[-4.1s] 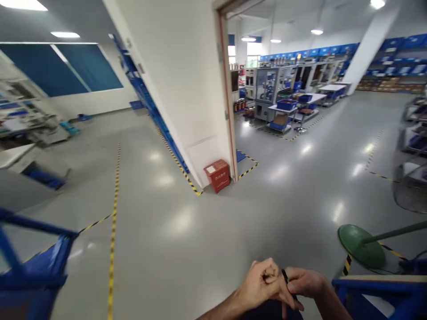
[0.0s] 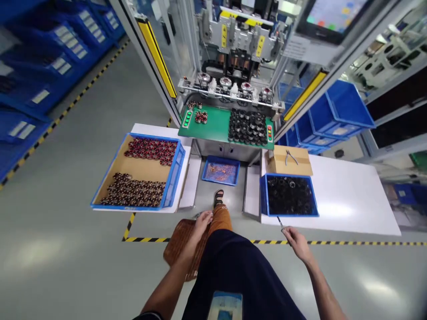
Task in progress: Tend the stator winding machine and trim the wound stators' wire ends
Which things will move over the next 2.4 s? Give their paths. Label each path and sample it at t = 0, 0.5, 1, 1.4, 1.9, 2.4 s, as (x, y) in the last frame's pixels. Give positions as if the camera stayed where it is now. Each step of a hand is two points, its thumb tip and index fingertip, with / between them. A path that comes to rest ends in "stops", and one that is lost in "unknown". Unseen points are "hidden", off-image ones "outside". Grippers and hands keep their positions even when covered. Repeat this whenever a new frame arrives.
thin dark tweezers: (281, 223) (217, 82) (194, 73) (194, 86) (199, 107) (200, 109)
left hand: (213, 210)/(213, 212) (184, 135)/(188, 141) (180, 135)/(187, 144) stops
right hand: (282, 229)/(287, 238) (213, 81)/(216, 89) (188, 75)/(193, 79) (190, 91)/(193, 92) (195, 104)/(200, 109) (201, 110)/(202, 105)

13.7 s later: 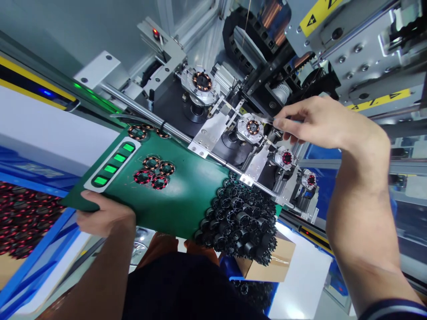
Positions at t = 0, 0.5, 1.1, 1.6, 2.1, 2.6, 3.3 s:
metal cutting pliers: (282, 130) (271, 128) (271, 128) (244, 89) (237, 84) (238, 77) (228, 79)
left hand: (84, 195)/(87, 201) (84, 195)/(88, 203) (87, 195)/(90, 202) (92, 194)/(94, 202) (92, 194)/(95, 200) (94, 194)/(94, 200) (90, 194)/(92, 200)
right hand: (275, 125)/(275, 130) (267, 127)/(267, 129) (265, 128)/(265, 131) (227, 80)/(247, 97) (224, 77)/(238, 92) (226, 66)/(241, 82) (222, 69)/(231, 91)

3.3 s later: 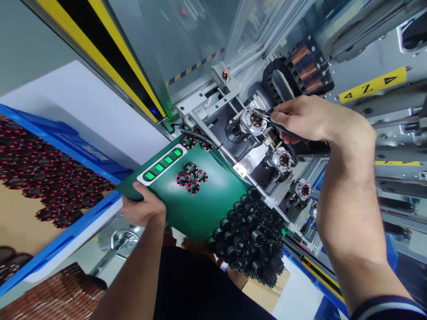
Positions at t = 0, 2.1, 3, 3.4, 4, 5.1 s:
metal cutting pliers: (277, 124) (280, 311) hidden hidden hidden (277, 311)
copper-wound stator: (256, 119) (256, 119) (251, 124) (246, 124) (236, 169) hidden
copper-wound stator: (284, 159) (284, 159) (285, 165) (278, 162) (276, 203) (237, 243)
right hand: (275, 117)/(276, 131) (267, 297)/(267, 287) (281, 174)/(286, 162) (261, 169)/(267, 166) (259, 199)/(257, 193) (316, 221)/(320, 212)

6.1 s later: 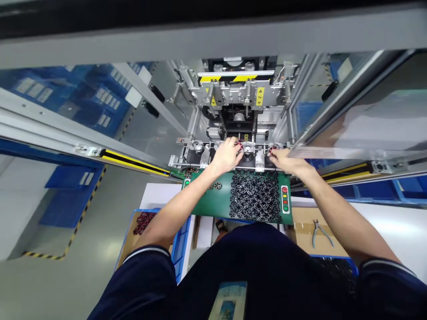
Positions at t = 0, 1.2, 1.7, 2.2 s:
red-wound stator: (240, 147) (217, 187) stops
red-wound stator: (272, 152) (216, 194) stops
unwound stator core: hidden (232, 213) (235, 211) (204, 210)
unwound stator core: hidden (250, 216) (247, 214) (256, 229)
left hand: (241, 155)/(238, 153) (232, 216)/(232, 211) (234, 215)/(232, 215) (206, 215)/(199, 203)
right hand: (259, 167)/(261, 166) (249, 221)/(250, 213) (244, 218)/(246, 217) (249, 240)/(259, 225)

